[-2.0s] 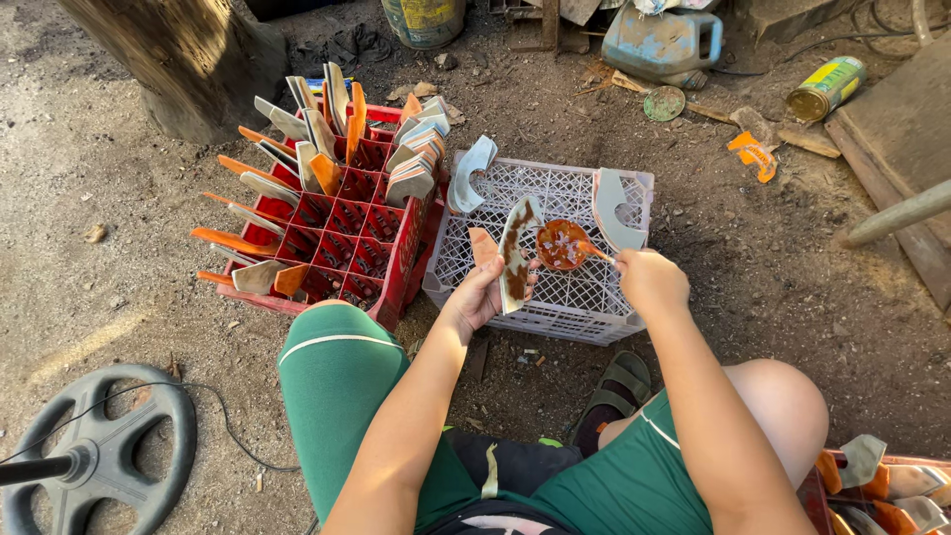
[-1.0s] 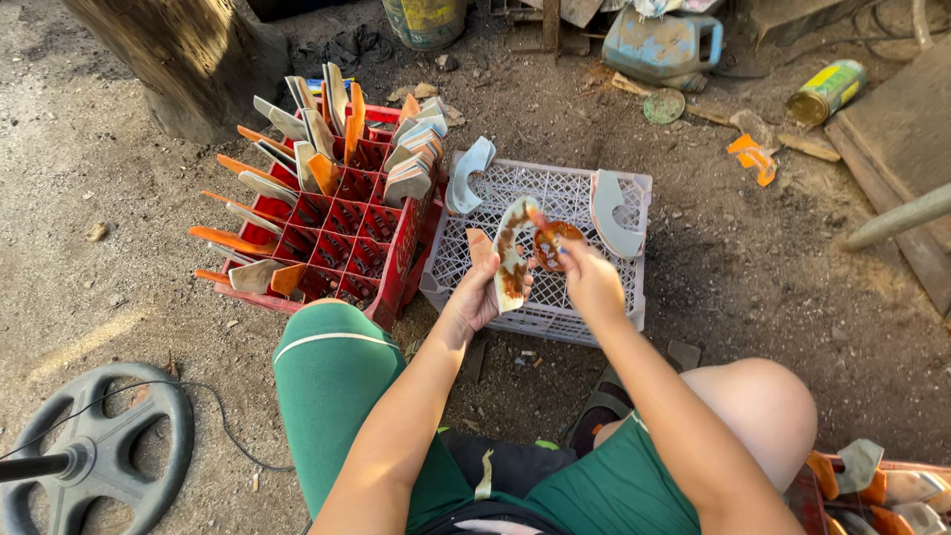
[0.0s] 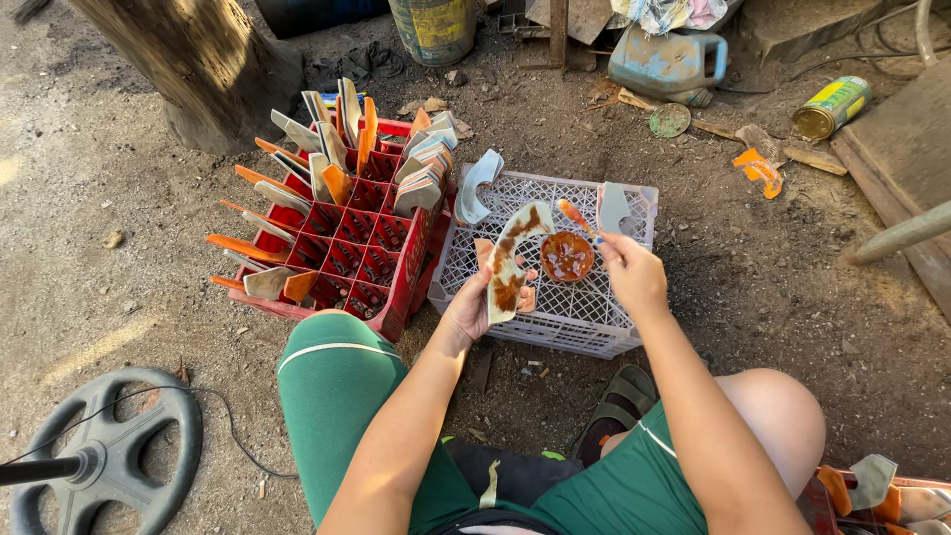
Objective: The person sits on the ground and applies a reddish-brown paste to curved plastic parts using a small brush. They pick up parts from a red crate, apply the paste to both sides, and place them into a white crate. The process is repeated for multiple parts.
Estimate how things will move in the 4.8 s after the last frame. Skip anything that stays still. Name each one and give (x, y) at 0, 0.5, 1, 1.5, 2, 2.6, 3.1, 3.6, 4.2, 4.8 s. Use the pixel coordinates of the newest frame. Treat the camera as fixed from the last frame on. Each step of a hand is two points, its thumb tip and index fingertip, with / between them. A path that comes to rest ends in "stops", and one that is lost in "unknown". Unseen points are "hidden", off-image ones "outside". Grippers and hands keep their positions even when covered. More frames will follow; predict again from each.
grey curved piece with brown patches: (507, 257) (512, 261) (507, 262) (503, 253) (501, 251) (511, 260) (503, 260) (482, 243) hidden hidden
blue and white toothbrush: (593, 232) (571, 244) (545, 261) (571, 250) (607, 227) (544, 261) (587, 262) (575, 268) hidden hidden
left hand: (486, 262)/(520, 258) (491, 262)/(525, 265) (488, 257)/(522, 261) (481, 251)/(515, 252) (478, 252)/(514, 252) (483, 260)/(523, 257) (483, 259)/(515, 260) (478, 251)/(492, 239) (261, 194)/(275, 173) (266, 204)/(281, 189)
right hand: (598, 250)/(595, 237) (578, 257)/(571, 245) (572, 262)/(564, 247) (581, 261)/(579, 248) (615, 245)/(614, 236) (579, 264)/(569, 251) (599, 266)/(606, 268) (581, 271)/(602, 253) (503, 224)/(510, 210) (258, 154)/(266, 138)

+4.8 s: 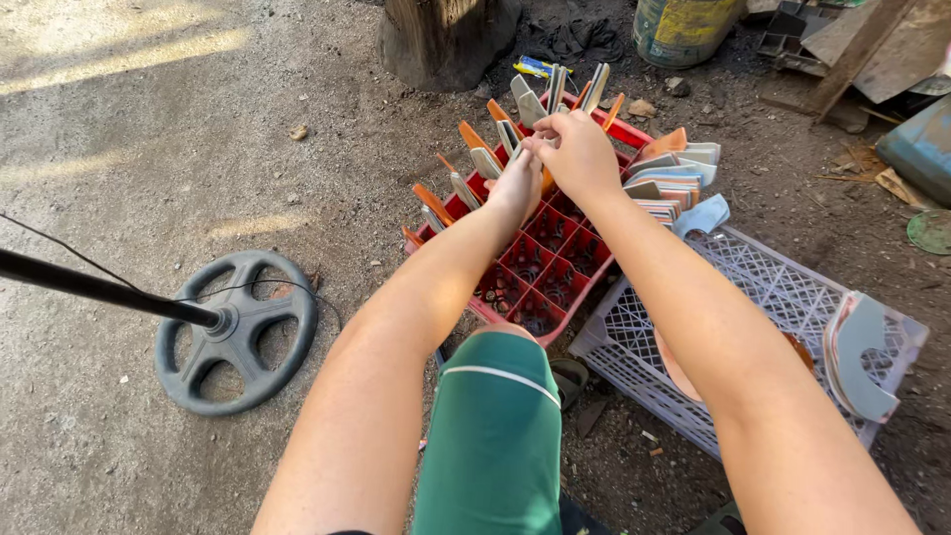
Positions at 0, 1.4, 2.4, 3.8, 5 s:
grey curved piece with brown patches: hidden (515, 181) (514, 181) hidden (514, 200)
left hand: (489, 186)/(506, 173) (474, 222)/(480, 211) (482, 214)/(503, 199) (568, 165)/(556, 111) (679, 378)/(689, 378)
right hand: (526, 144)/(538, 129) (516, 158)/(526, 153) (525, 149)/(520, 144) (671, 388)/(673, 372) (785, 421)/(791, 398)

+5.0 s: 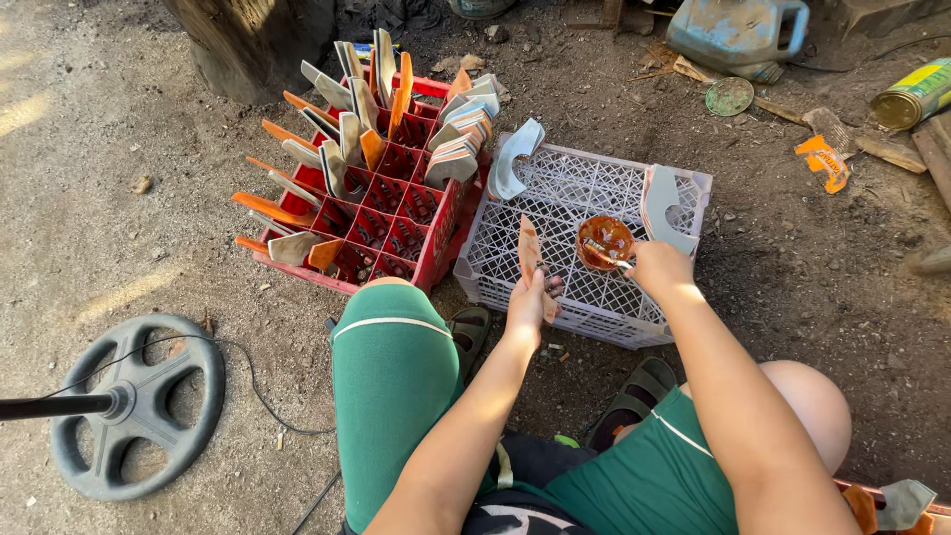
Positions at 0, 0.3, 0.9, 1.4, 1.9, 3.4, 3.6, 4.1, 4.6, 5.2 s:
peach-orange curved piece: (530, 262) (540, 262) (547, 256) (546, 257) (548, 259) (536, 233) (539, 234) (535, 233) (532, 236) (553, 229)
blue and white toothbrush: (621, 265) (625, 259) (627, 255) (638, 258) (645, 257) (591, 251) (596, 251) (601, 250) (637, 225) (579, 256)
small round bowl of reddish-brown paste: (605, 242) (605, 242) (605, 242) (620, 244) (623, 249) (568, 235) (572, 235) (580, 236) stops
left hand: (537, 273)/(548, 271) (544, 275)/(556, 273) (551, 274)/(563, 272) (551, 275)/(562, 272) (552, 276)/(565, 276) (544, 251)/(549, 255) (545, 253)/(550, 252) (542, 255)/(547, 252) (523, 236)/(529, 238) (534, 237)/(547, 235)
right hand: (627, 275)/(629, 255) (638, 262)/(634, 261) (629, 266)/(641, 246) (640, 268)/(651, 243) (629, 266)/(664, 249) (595, 264)/(598, 237) (597, 262)/(614, 238) (599, 261)/(615, 239) (633, 245)/(649, 228) (590, 255)/(592, 243)

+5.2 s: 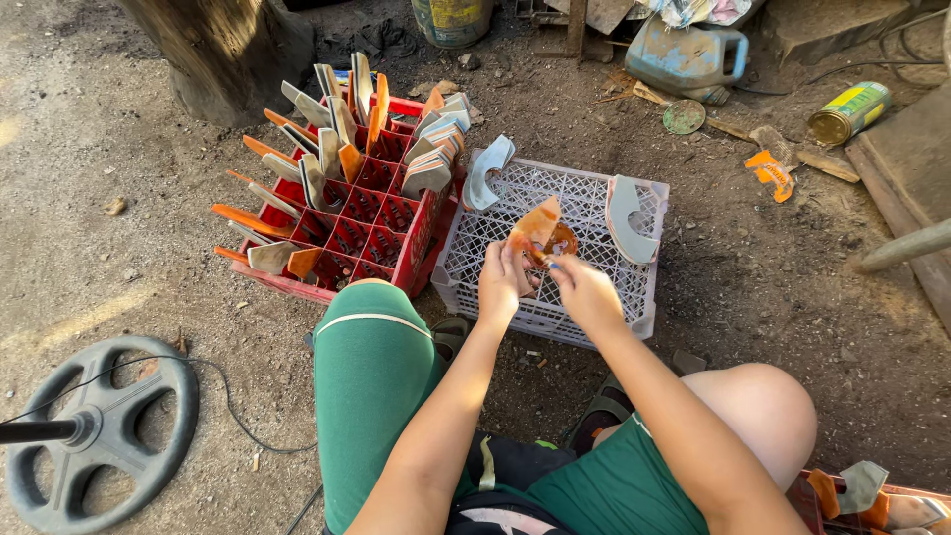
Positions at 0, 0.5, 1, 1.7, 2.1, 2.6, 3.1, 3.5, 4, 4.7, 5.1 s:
peach-orange curved piece: (525, 238) (517, 238) (528, 244) (513, 234) (517, 235) (512, 236) (516, 233) (517, 234) (503, 226) (508, 228) (522, 230)
blue and white toothbrush: (550, 263) (568, 252) (591, 232) (558, 248) (568, 266) (582, 240) (599, 248) (592, 230) (595, 219) (597, 219) (555, 255)
left hand: (508, 246)/(520, 245) (500, 246)/(511, 248) (506, 252)/(517, 260) (491, 246)/(499, 243) (498, 245)/(510, 241) (497, 248)/(510, 240) (501, 247)/(514, 237) (504, 248)/(516, 239) (490, 246)/(500, 236) (493, 248)/(506, 239) (499, 248)/(513, 246)
right hand: (560, 262)/(562, 251) (574, 260)/(575, 248) (594, 241)/(596, 231) (572, 252)/(572, 238) (579, 275)/(584, 271) (587, 244)/(597, 245) (604, 255)/(610, 250) (602, 244)/(604, 239) (606, 236)/(610, 225) (606, 234)/(599, 229) (563, 260)/(563, 249)

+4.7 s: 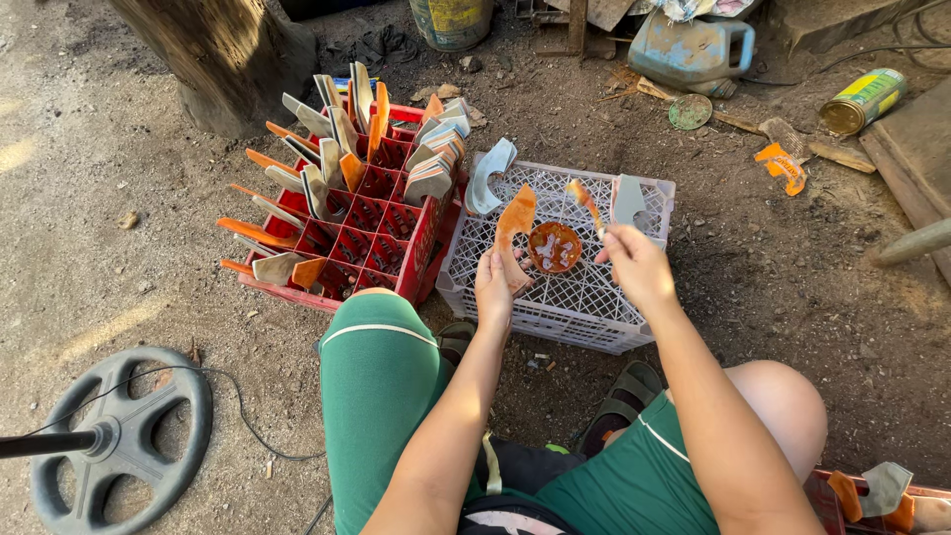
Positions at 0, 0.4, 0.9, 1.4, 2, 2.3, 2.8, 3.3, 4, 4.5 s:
peach-orange curved piece: (508, 233) (523, 235) (524, 236) (524, 235) (517, 237) (516, 233) (532, 220) (533, 241) (540, 225) (518, 226)
blue and white toothbrush: (597, 221) (556, 259) (585, 238) (580, 237) (558, 256) (592, 232) (570, 260) (571, 263) (597, 229) (583, 247)
left hand: (494, 254)/(507, 244) (500, 254)/(515, 251) (499, 255)/(513, 256) (499, 254)/(513, 254) (489, 256)/(508, 253) (499, 251)/(509, 252) (517, 225)/(513, 234) (530, 254)/(523, 247) (505, 263)/(516, 232) (497, 266)/(500, 234)
right hand: (606, 237)/(599, 232) (565, 264)/(564, 253) (585, 246)/(586, 238) (590, 247)/(591, 239) (571, 264)/(570, 253) (599, 243)/(611, 227) (578, 268)/(584, 257) (573, 267)/(581, 265) (594, 240)/(600, 235) (592, 253)/(597, 252)

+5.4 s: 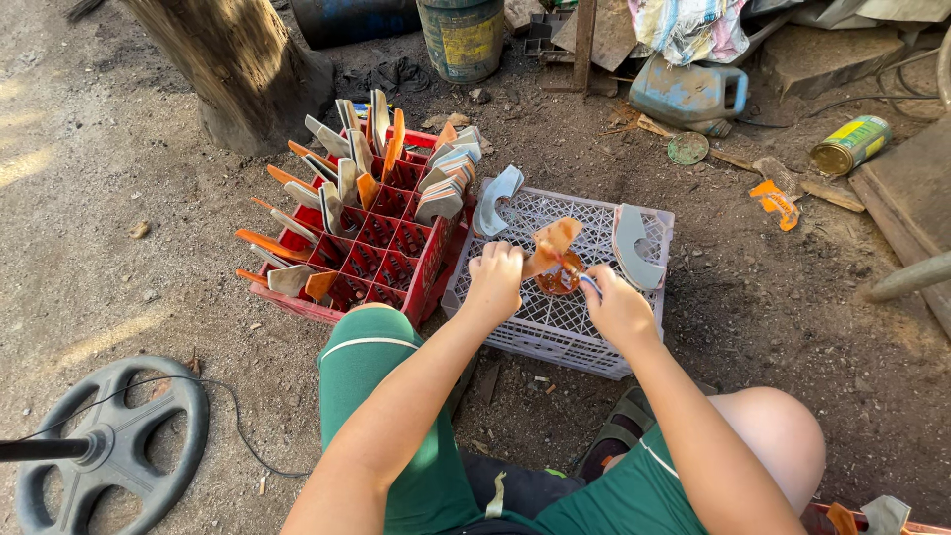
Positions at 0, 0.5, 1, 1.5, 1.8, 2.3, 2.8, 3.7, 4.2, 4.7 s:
peach-orange curved piece: (545, 250) (547, 258) (546, 249) (541, 249) (540, 249) (542, 248) (541, 246) (523, 237) (530, 247) (517, 242)
blue and white toothbrush: (578, 273) (575, 272) (601, 256) (585, 271) (589, 272) (605, 254) (577, 266) (614, 236) (594, 257) (593, 255)
left hand: (510, 287)/(519, 260) (511, 288)/(526, 261) (514, 280)/(524, 253) (512, 282)/(521, 255) (511, 282)/(519, 256) (509, 281)/(513, 226) (511, 276)/(488, 216) (512, 252)/(512, 248) (507, 256)/(519, 256) (493, 255)/(506, 256)
right hand: (588, 280)/(597, 275) (585, 275)/(592, 273) (592, 272)/(600, 269) (594, 274)/(600, 267) (595, 275)/(600, 273) (600, 269)/(605, 265) (584, 273)/(591, 273) (619, 252)/(623, 250) (595, 264)/(601, 261) (597, 270)/(606, 265)

